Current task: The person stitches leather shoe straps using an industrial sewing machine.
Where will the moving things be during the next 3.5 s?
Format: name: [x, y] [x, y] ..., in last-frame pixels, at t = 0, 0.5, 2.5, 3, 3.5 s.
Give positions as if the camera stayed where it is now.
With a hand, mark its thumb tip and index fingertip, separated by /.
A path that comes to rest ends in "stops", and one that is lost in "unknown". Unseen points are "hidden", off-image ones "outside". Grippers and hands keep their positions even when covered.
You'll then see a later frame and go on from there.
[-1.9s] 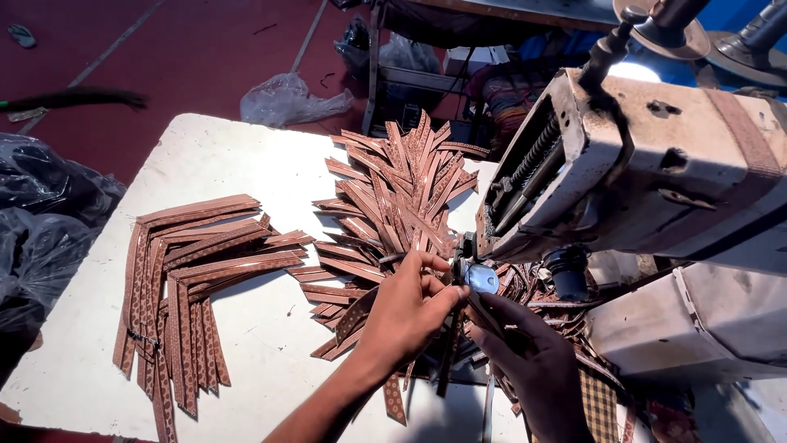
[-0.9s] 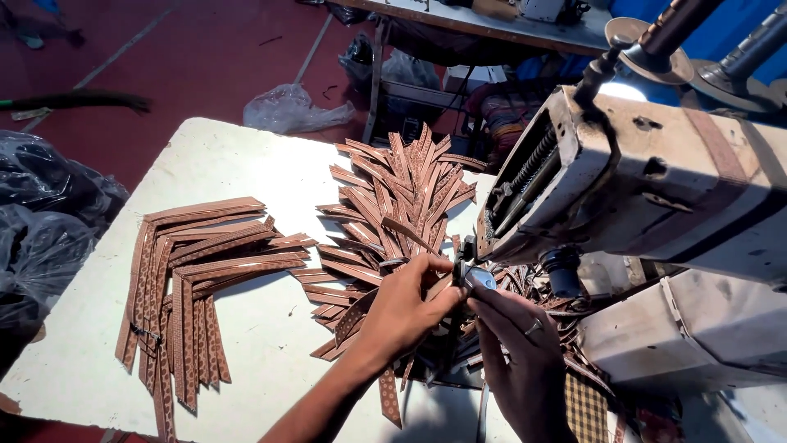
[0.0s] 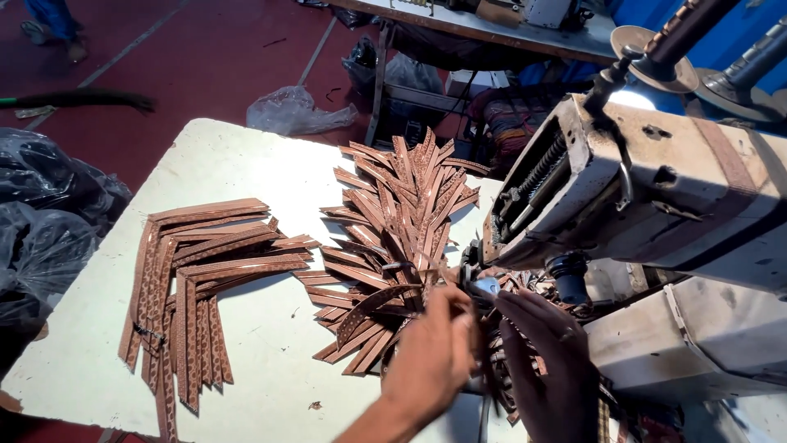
V-shaped brown leather strap: [443, 278] [455, 274] [444, 251] [427, 272] [421, 272]
short narrow leather strip: [480, 326] [488, 283] hidden hidden hidden
left hand: [466, 318]/[460, 302] [445, 271]/[442, 271] [448, 265]/[447, 272] [429, 302]/[410, 281] [390, 330]/[376, 312]
right hand: [506, 329]/[501, 298] [484, 330]/[480, 308] unknown

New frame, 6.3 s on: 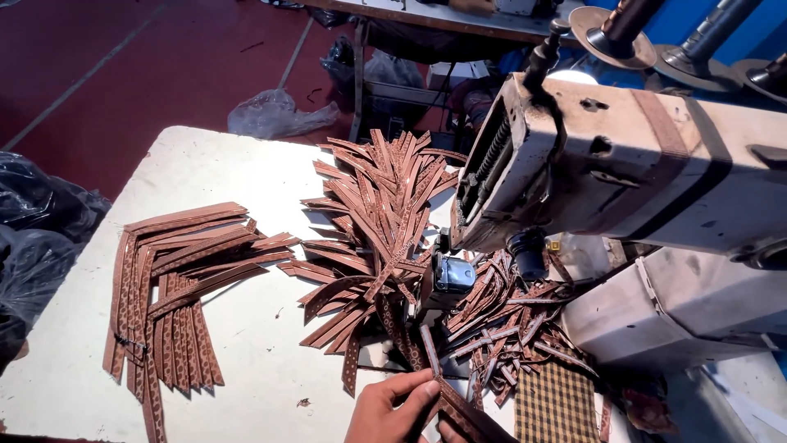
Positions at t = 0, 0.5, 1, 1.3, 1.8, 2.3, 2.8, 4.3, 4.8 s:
V-shaped brown leather strap: [443, 391] [446, 390] [449, 410] [460, 438] [458, 438] outside [460, 440] [432, 305] [431, 294]
short narrow leather strip: [432, 357] [437, 355] [479, 404] [465, 398] [463, 408] [461, 408] [458, 402] [445, 287] [445, 284]
left hand: [433, 387]/[441, 378] [436, 380]/[439, 369] [438, 401]/[443, 385] [451, 429]/[464, 419] [450, 432]/[458, 419] [447, 436]/[451, 418] [445, 434]/[436, 434] [443, 287]/[430, 276] [439, 282]/[431, 274]

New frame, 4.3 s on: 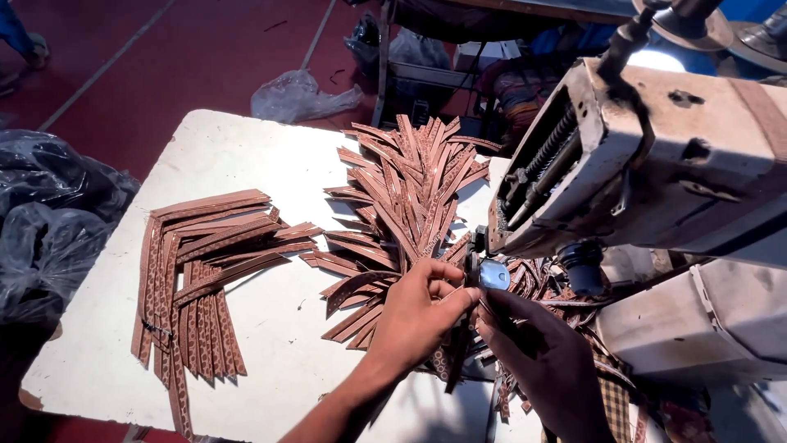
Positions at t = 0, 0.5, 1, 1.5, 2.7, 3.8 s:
V-shaped brown leather strap: [460, 315] [458, 303] [458, 306] [453, 288] [460, 274] [451, 274]
left hand: [472, 297]/[457, 282] [467, 291]/[458, 281] [458, 284]/[461, 281] [473, 293]/[457, 275] [446, 258]/[448, 249] [465, 299]/[475, 298]
right hand: [487, 333]/[493, 295] [482, 325]/[490, 290] [486, 310]/[494, 291] [492, 328]/[494, 301] [477, 339]/[482, 310] [512, 327]/[495, 272]

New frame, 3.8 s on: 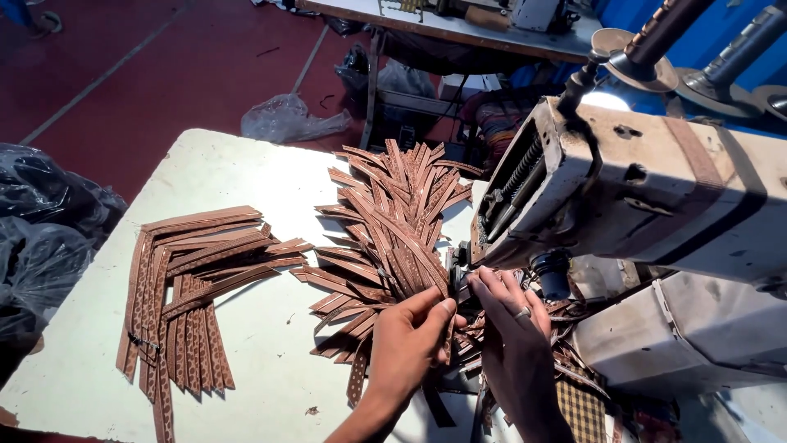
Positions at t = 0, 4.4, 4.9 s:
V-shaped brown leather strap: [437, 281] [410, 278] [410, 278]

